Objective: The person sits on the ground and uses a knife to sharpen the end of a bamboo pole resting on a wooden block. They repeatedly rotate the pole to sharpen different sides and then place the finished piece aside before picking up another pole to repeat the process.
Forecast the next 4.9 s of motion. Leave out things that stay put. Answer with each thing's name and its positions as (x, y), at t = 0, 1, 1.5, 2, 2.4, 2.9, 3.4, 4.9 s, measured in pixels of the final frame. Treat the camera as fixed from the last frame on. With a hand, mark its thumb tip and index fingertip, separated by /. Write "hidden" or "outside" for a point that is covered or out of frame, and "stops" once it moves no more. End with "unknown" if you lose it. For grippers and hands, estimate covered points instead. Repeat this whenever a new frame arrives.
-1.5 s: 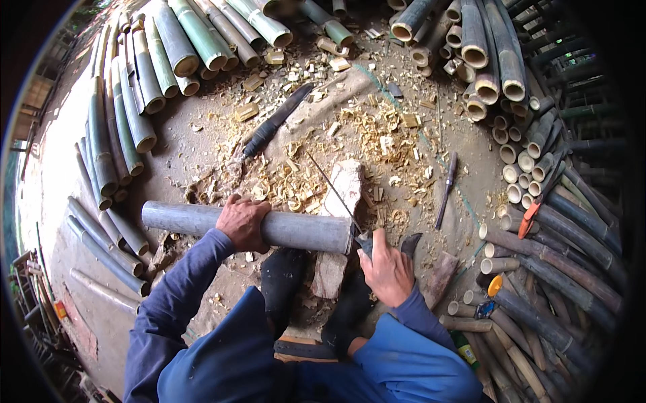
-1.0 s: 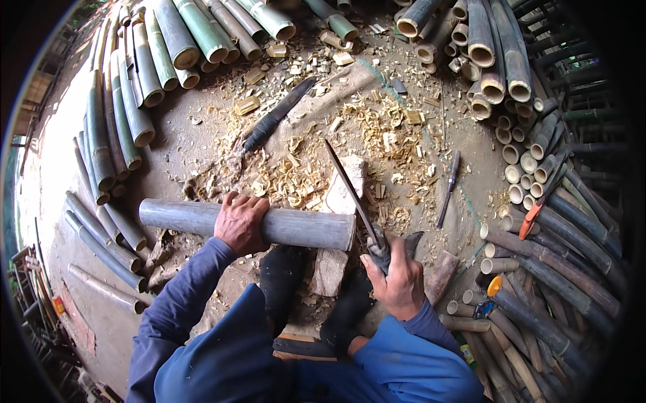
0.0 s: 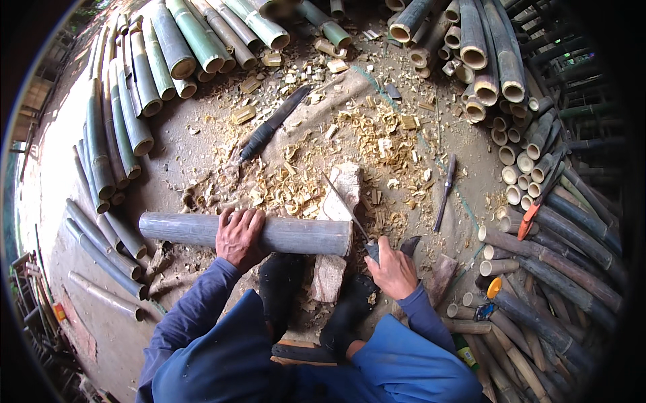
long knife with dark wrapped handle: (356, 223) (369, 246) (347, 218) (351, 220) (352, 221) (352, 218) (361, 232) (352, 220)
left hand: (268, 244)/(261, 211) (260, 234)/(257, 212) (258, 238)/(256, 214) (257, 241)/(260, 218) (256, 241)/(260, 215) (262, 238)/(259, 210) (264, 238)/(259, 208) (262, 243)/(262, 214)
right hand: (365, 253)/(379, 238) (358, 262)/(374, 239) (358, 257)/(372, 247) (362, 258)/(374, 247) (359, 262)/(372, 251) (357, 263)/(375, 249) (359, 264)/(375, 254) (357, 264)/(373, 249)

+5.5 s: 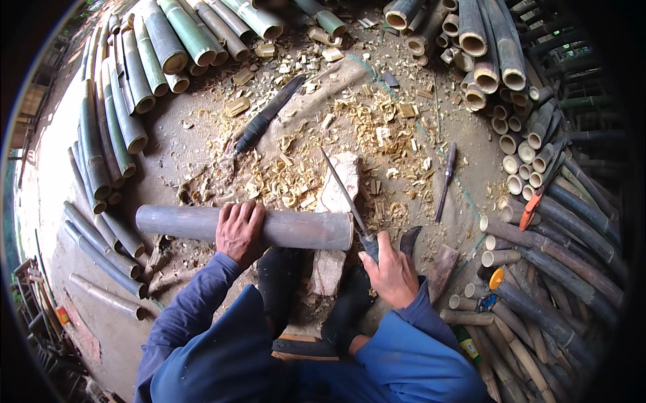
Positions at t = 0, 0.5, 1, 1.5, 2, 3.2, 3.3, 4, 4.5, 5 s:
grey bamboo pole: (244, 226) (243, 229) (246, 228) (247, 230) (243, 231) (245, 234) (246, 234) (254, 232) (310, 221) (302, 219)
long knife with dark wrapped handle: (356, 213) (360, 213) (368, 227) (351, 213) (350, 207) (354, 210) (368, 228) (388, 219) (362, 204) (393, 165)
left hand: (267, 236)/(262, 205) (260, 232)/(257, 208) (266, 244)/(265, 208) (272, 240)/(265, 208) (269, 237)/(263, 208) (257, 233)/(256, 213) (258, 232)/(258, 212) (242, 251)/(237, 220) (309, 232)/(286, 206) (310, 226)/(287, 202)
right hand: (365, 254)/(379, 241) (363, 258)/(379, 247) (362, 253)/(378, 238) (363, 250)/(377, 238) (361, 256)/(378, 236) (364, 260)/(381, 242) (364, 257)/(380, 241) (376, 257)/(398, 236) (368, 238)/(386, 225) (390, 196)/(405, 193)

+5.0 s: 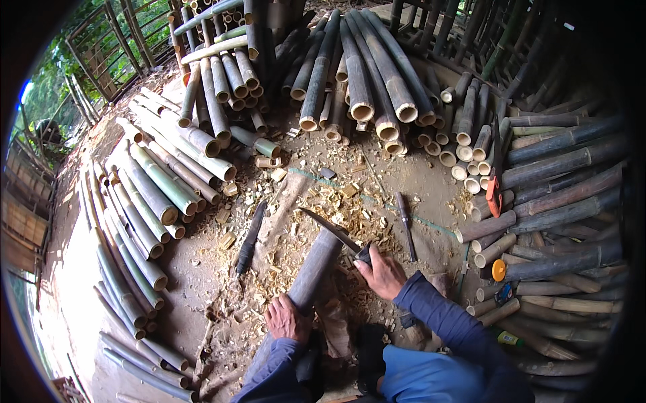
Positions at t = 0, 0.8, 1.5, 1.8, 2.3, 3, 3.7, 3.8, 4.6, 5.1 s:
grey bamboo pole: (295, 305) (301, 296) (371, 148) (446, 150) (445, 157) stops
grey bamboo pole: (145, 188) (145, 188) (145, 188) (145, 188) (145, 188) (145, 188) (167, 214) (177, 244) (237, 313) (242, 306)
long knife with dark wrapped handle: (346, 240) (369, 233) (368, 241) (368, 241) (368, 241) (368, 241) (368, 241) (368, 241) (366, 242) (376, 242)
left hand: (312, 310)/(287, 299) (309, 313)/(287, 301) (325, 271)/(320, 237) (324, 321)/(318, 299) (390, 325)/(392, 281) (180, 239)/(181, 250) (181, 250)/(202, 240) (176, 261)/(200, 253) (252, 304)/(266, 300) (292, 323)/(283, 287)
right hand: (356, 263)/(369, 254) (368, 243)/(379, 242) (392, 272)/(414, 246) (422, 207)/(438, 210) (354, 288)/(319, 290) (429, 238)/(420, 239) (408, 274)/(412, 265) (401, 274)/(406, 262) (388, 286)/(398, 265) (396, 260)/(400, 249)

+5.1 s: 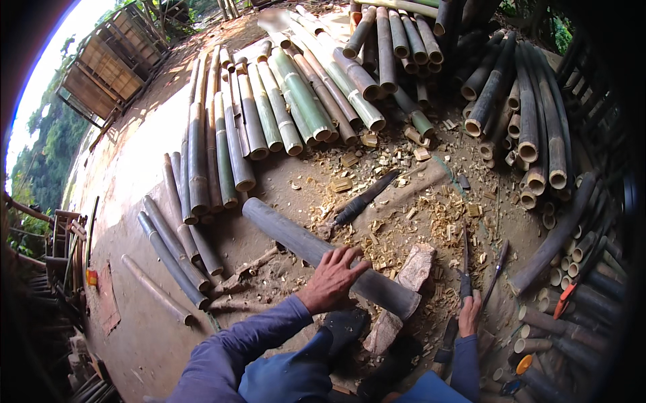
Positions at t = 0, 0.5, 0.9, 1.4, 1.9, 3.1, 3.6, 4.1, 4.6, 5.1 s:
grey bamboo pole: (329, 260) (335, 266) (332, 268) (334, 271) (339, 271) stops
long knife with dark wrapped handle: (465, 270) (450, 300) (423, 290) (426, 292) (420, 289) (419, 286) (422, 287) (430, 284) (426, 290) (425, 290)
left hand: (353, 297)/(371, 261) (323, 279)/(334, 260) (328, 290)/(341, 267) (331, 287)/(340, 267) (335, 286)/(345, 267) (334, 286)/(344, 266) (331, 288)/(339, 269) (332, 285)/(340, 268) (335, 287)/(345, 264) (335, 288)/(344, 261)
right hand: (463, 296)/(471, 287) (435, 331)/(440, 320) (414, 327)/(431, 312) (416, 325)/(430, 314) stops

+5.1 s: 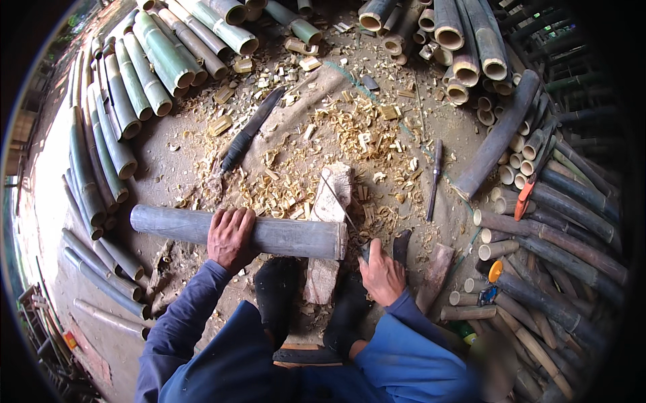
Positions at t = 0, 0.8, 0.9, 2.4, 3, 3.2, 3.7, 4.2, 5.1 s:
long knife with dark wrapped handle: (350, 222) (344, 218) (347, 215) (343, 216) (342, 220) (344, 209) (357, 237) (345, 219) (348, 219)
left hand: (255, 242)/(251, 210) (251, 236)/(249, 212) (249, 236)/(247, 212) (249, 244)/(249, 220) (252, 243)/(252, 218) (250, 241)/(248, 218) (251, 239)/(249, 215) (255, 239)/(252, 210) (248, 226)/(247, 206)
right hand: (359, 256)/(371, 248) (351, 263)/(364, 253) (352, 264)/(365, 252) (356, 262)/(370, 248) (354, 259)/(367, 244) (354, 259)/(370, 240) (356, 269)/(374, 251) (357, 257)/(370, 244) (356, 253)/(370, 242)

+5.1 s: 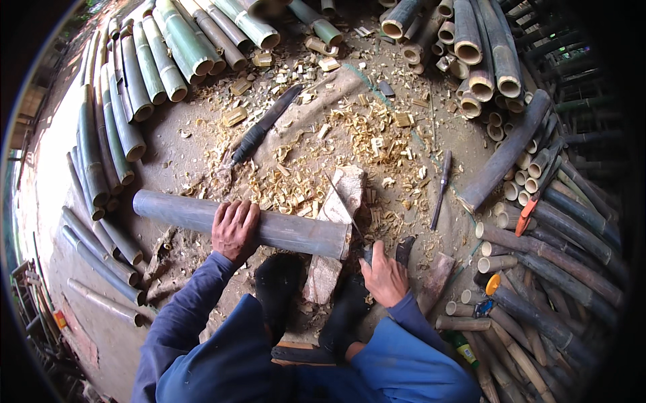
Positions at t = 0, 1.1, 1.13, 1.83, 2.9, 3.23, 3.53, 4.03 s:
left hand: (253, 220)/(254, 199) (255, 238)/(256, 215) (255, 238)/(256, 215) (257, 237)/(258, 212) (259, 245)/(256, 215) stops
right hand: (359, 255)/(374, 245) (356, 259)/(370, 252) (355, 261)/(370, 253) (360, 260)/(374, 251) (355, 269)/(370, 250) (355, 266)/(371, 257) (354, 259)/(368, 247) (357, 266)/(372, 255)

